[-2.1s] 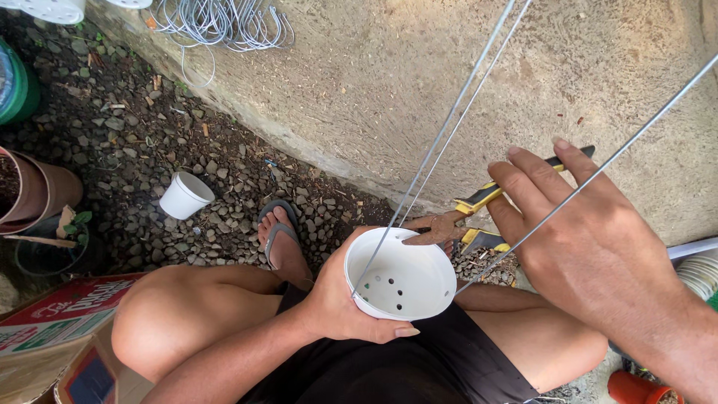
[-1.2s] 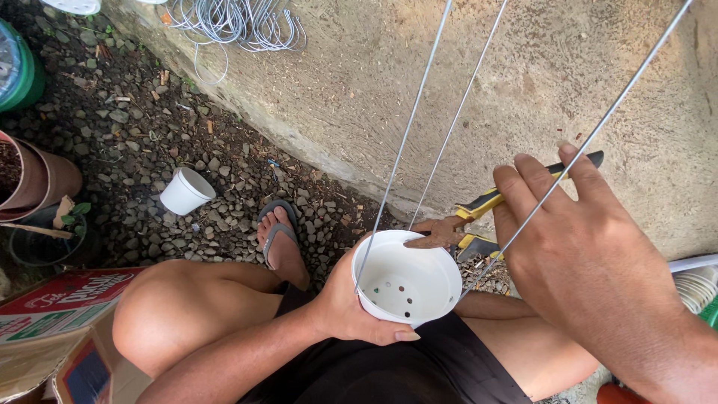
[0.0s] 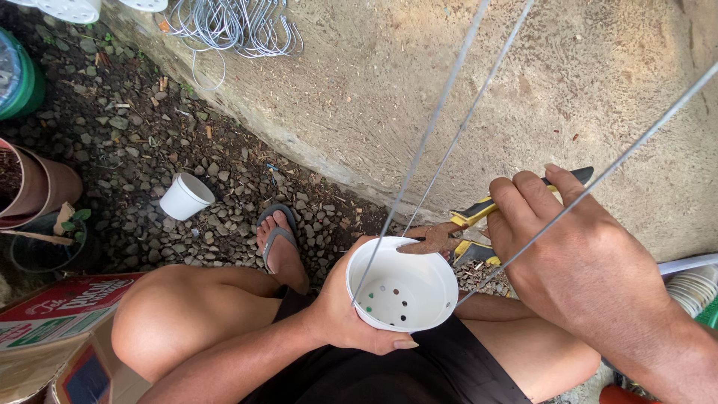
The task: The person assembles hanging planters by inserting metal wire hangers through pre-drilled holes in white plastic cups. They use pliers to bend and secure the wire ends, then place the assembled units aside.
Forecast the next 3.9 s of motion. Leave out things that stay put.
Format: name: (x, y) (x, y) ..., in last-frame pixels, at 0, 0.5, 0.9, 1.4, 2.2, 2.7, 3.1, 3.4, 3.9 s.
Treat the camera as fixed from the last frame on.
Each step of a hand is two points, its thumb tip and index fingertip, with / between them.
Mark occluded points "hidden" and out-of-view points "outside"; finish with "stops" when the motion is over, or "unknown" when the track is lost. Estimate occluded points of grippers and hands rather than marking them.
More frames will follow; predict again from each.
right hand: (512, 236)/(522, 217) (515, 244)/(517, 224) (513, 249)/(511, 231) (511, 249)/(508, 238) (506, 244)/(513, 239) (499, 240)/(509, 233) (532, 248)/(507, 229) (536, 253)/(510, 228) (529, 242)/(522, 227)

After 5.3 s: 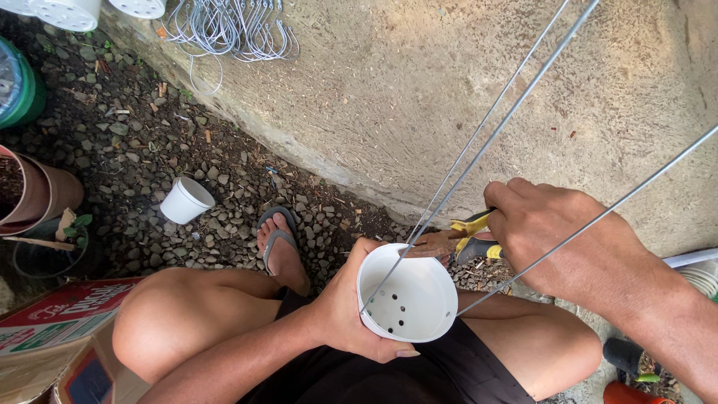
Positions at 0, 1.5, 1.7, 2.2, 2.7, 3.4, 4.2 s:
white plastic pot with wire hanger: (407, 293) (393, 239) (394, 222) (369, 210) (346, 215) (367, 229) (385, 257)
rusty pliers with yellow-black handles: (464, 238) (443, 179) (452, 179) (457, 224) (447, 246) (464, 268) (465, 153)
left hand: (405, 354)/(395, 256) (390, 291)/(383, 202) (383, 272)/(372, 192) (388, 285)/(352, 159) (367, 266)/(346, 172) (382, 289)/(362, 197) (389, 313)/(382, 217)
right hand: (500, 240)/(515, 233) (432, 203)/(391, 190) (437, 200)/(400, 178) (397, 231)/(415, 196) (370, 253)/(395, 208) (389, 268)/(414, 230) (411, 204)/(411, 188)

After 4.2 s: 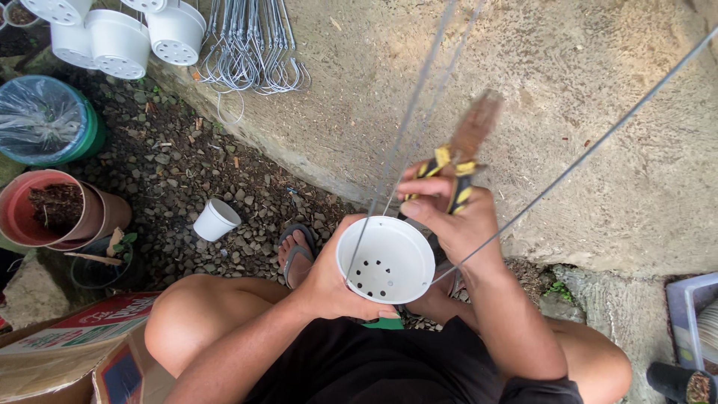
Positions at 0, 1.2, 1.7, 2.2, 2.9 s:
rusty pliers with yellow-black handles: (458, 159) (461, 192) (452, 213) (438, 212) (438, 215)
left hand: (388, 313)/(383, 223) (382, 299)/(380, 226) (395, 320)/(383, 227) stops
right hand: (409, 210)/(409, 195) (458, 213)/(462, 198) (498, 222)/(480, 196) (479, 221)/(475, 182) (474, 222)/(476, 194)

